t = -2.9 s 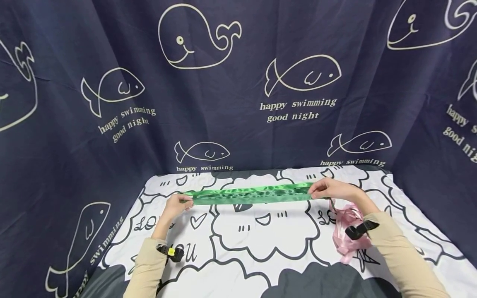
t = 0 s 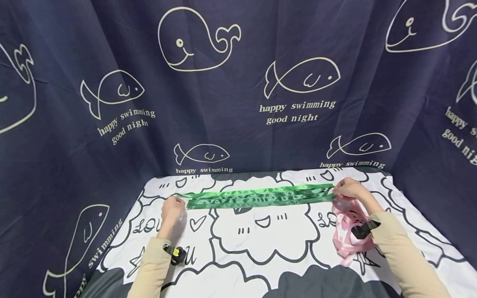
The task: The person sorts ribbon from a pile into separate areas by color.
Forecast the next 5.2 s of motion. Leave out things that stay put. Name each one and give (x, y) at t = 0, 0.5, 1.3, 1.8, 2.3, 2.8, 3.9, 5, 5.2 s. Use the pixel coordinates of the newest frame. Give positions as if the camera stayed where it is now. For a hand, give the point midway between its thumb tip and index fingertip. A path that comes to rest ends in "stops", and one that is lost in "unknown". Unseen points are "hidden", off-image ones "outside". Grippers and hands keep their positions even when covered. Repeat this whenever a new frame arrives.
long pink ribbon: hidden hidden (352, 229) (358, 213) (335, 214) (319, 226) (293, 202) (281, 206) (278, 201)
left hand: (185, 205) (197, 201) (225, 209) (239, 216) (258, 211) (276, 198) (217, 207) (186, 215) (185, 213)
right hand: (340, 194) (345, 196) (352, 215) (349, 196) (316, 190) (282, 208) (305, 204) (339, 204) (346, 196)

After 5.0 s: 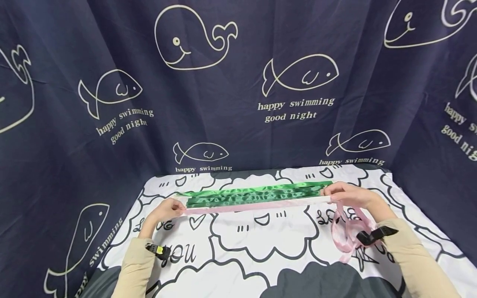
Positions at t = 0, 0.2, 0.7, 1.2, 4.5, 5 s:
long pink ribbon: (279, 204) (276, 199) (269, 196) (262, 209) (258, 213) (259, 214)
left hand: (186, 214) (184, 211) (173, 213) (168, 217) (157, 215) (166, 208)
right hand: (338, 201) (344, 194) (341, 186) (330, 205) unknown

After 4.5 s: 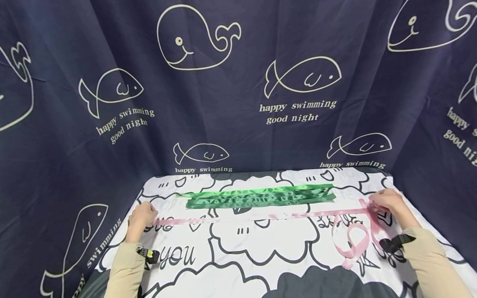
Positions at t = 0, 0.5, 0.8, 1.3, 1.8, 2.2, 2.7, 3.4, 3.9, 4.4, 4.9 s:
pink ribbon: (350, 243) (350, 243) (350, 243) (350, 243) (350, 243) (350, 242) (333, 232) (303, 226) (277, 233) (279, 215) (264, 215)
left hand: (156, 216) (165, 209) (177, 206) (193, 204) (209, 210) (220, 217) (240, 226) (277, 219) (278, 230) (248, 223) (220, 226)

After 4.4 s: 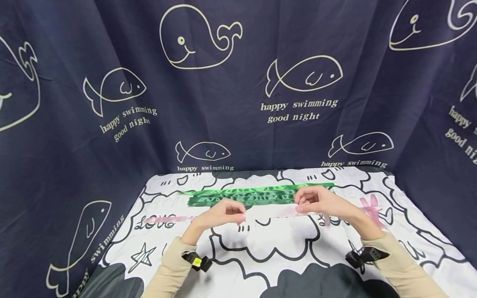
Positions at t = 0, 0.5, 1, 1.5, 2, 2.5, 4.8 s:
pink ribbon: (279, 213) (264, 213) (261, 219) stops
left hand: (249, 221) (221, 223) (210, 223) (206, 223) (201, 223) (197, 223) (227, 212)
right hand: (303, 209) (310, 210) (318, 217) (324, 217) (329, 217) (331, 215) unknown

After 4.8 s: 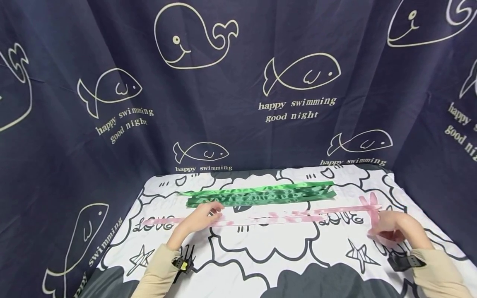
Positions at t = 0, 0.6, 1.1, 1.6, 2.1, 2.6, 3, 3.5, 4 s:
pink ribbon: hidden hidden (407, 190) (360, 179) (313, 191) (285, 210) (282, 218) (276, 217) (270, 225)
left hand: (226, 213) (237, 219) (242, 218) (253, 216) (262, 217) (278, 211) (274, 224) (255, 224) (235, 229)

